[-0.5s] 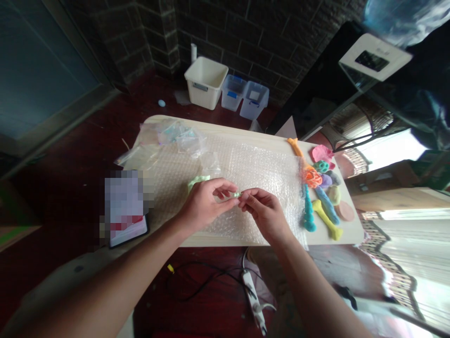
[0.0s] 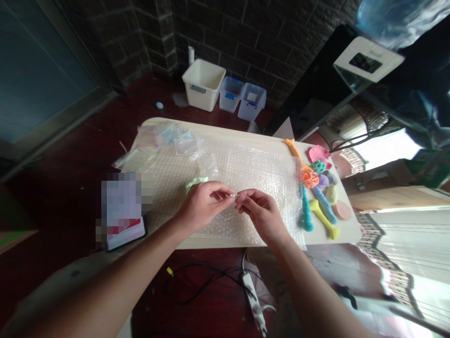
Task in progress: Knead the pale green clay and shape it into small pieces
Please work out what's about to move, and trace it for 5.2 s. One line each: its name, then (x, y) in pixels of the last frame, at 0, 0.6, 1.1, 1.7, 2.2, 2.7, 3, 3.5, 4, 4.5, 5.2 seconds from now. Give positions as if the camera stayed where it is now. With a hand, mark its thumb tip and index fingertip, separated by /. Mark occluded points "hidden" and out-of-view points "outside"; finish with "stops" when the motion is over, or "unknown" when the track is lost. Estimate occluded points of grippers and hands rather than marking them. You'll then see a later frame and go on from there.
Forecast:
long lump of pale green clay: (195, 185) (195, 185) (195, 185) (197, 203) (202, 211) (218, 234) (215, 237) (219, 216) (210, 206) (212, 201) (220, 199)
left hand: (233, 198)/(235, 195) (233, 197)/(234, 196) (235, 202)/(234, 191) (200, 188)/(197, 178) (212, 188)/(212, 187) (233, 208)/(234, 206) (243, 211)/(239, 213) (243, 208)/(237, 212) (232, 201)/(227, 207) (232, 198)/(228, 202) (232, 199)/(235, 198)
right hand: (240, 197)/(239, 199) (240, 203)/(238, 197) (242, 203)/(239, 202) (232, 198)/(229, 198) (239, 200)/(236, 194) (241, 213)/(236, 208) (244, 215)/(239, 211) (240, 213)/(240, 212) (232, 209)/(228, 206) (233, 202)/(229, 200) (237, 200)/(234, 201)

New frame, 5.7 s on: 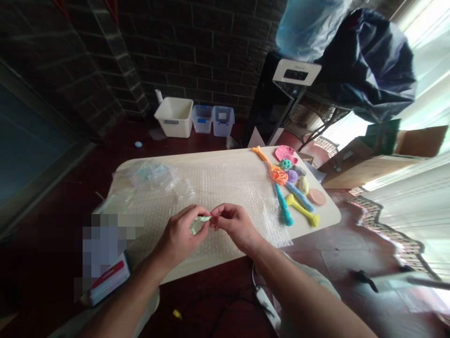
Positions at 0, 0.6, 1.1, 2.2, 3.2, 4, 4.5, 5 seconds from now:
long lump of pale green clay: (198, 224) (186, 228) (180, 226) (177, 225) (170, 229) (166, 243) (171, 227) (177, 211)
tiny pale green clay ball: hidden hidden hidden (205, 215) (220, 203) hidden hidden hidden
left hand: (205, 221)/(208, 220) (203, 221)/(209, 217) (204, 219)/(208, 214) (201, 220)/(205, 215) (195, 216)/(203, 210) (188, 211)/(196, 206) (204, 219)/(209, 219) (209, 219)/(214, 217)
right hand: (210, 221)/(213, 217) (207, 221)/(212, 219) (206, 218)/(207, 214) (203, 221)/(208, 221) (220, 196)/(222, 201) (214, 202)/(217, 205) (217, 204)/(220, 202) (220, 201)/(219, 205)

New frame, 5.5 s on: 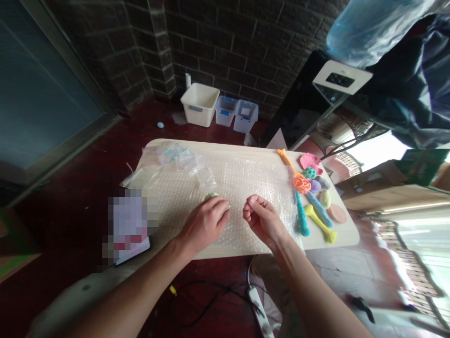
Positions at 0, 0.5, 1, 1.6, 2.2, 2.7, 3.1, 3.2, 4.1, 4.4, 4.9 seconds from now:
right hand: (250, 200)/(249, 204) (253, 194)/(248, 203) (249, 200)/(245, 201) (250, 198)/(248, 203) (242, 200)/(238, 204) (231, 204)/(231, 201) (233, 202)/(232, 208) (234, 202)/(233, 207) (259, 204)/(249, 204) (256, 208)/(250, 205) (251, 208)/(249, 209)

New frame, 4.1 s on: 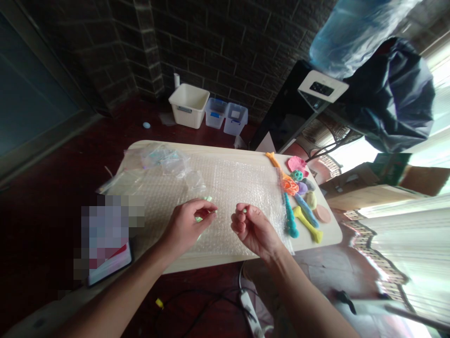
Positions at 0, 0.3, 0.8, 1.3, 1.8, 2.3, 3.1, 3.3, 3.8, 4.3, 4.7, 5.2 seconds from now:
right hand: (249, 209)/(240, 208) (246, 213)/(240, 210) (241, 213)/(240, 214) (231, 211)/(227, 210) (225, 222)/(227, 213) (231, 209)/(228, 209) (227, 215)/(228, 212) (225, 217)/(226, 214) (223, 219)/(224, 216) stops

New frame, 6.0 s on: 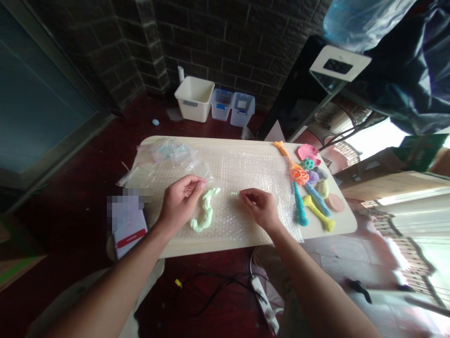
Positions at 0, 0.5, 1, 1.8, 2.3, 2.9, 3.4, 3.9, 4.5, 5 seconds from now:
left hand: (205, 184)/(206, 185) (224, 201)/(228, 200) (226, 201)/(229, 199) (230, 198)/(230, 199) (230, 198)/(231, 200) (229, 199)/(230, 198) stops

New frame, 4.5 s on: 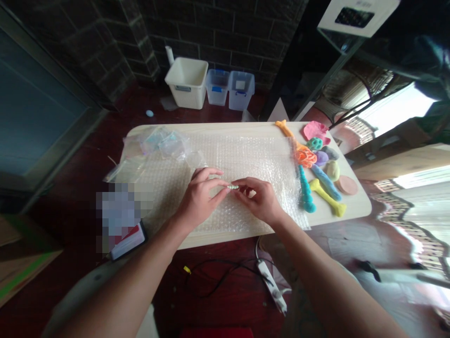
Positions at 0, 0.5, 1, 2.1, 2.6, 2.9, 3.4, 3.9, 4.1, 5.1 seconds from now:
long lump of pale green clay: (212, 191) (212, 191) (212, 191) (212, 191) (212, 191) (212, 191) (212, 191) (204, 208) (204, 208) (172, 254)
left hand: (227, 187)/(230, 186) (227, 186)/(228, 185) (228, 187)/(230, 185) (227, 185)/(229, 184) (228, 187)/(230, 185) (227, 188)/(231, 187) (223, 193)/(226, 184) (209, 186)/(207, 177) (212, 186)/(213, 182) (215, 206)/(218, 205)
right hand: (236, 191)/(231, 186) (237, 189)/(234, 188) (236, 190)/(231, 189) (237, 187)/(233, 184) (235, 185)/(232, 192) (235, 186)/(232, 192) (236, 192)/(234, 192) (239, 191)/(235, 191) (239, 190)/(233, 192) (217, 211)/(216, 207)

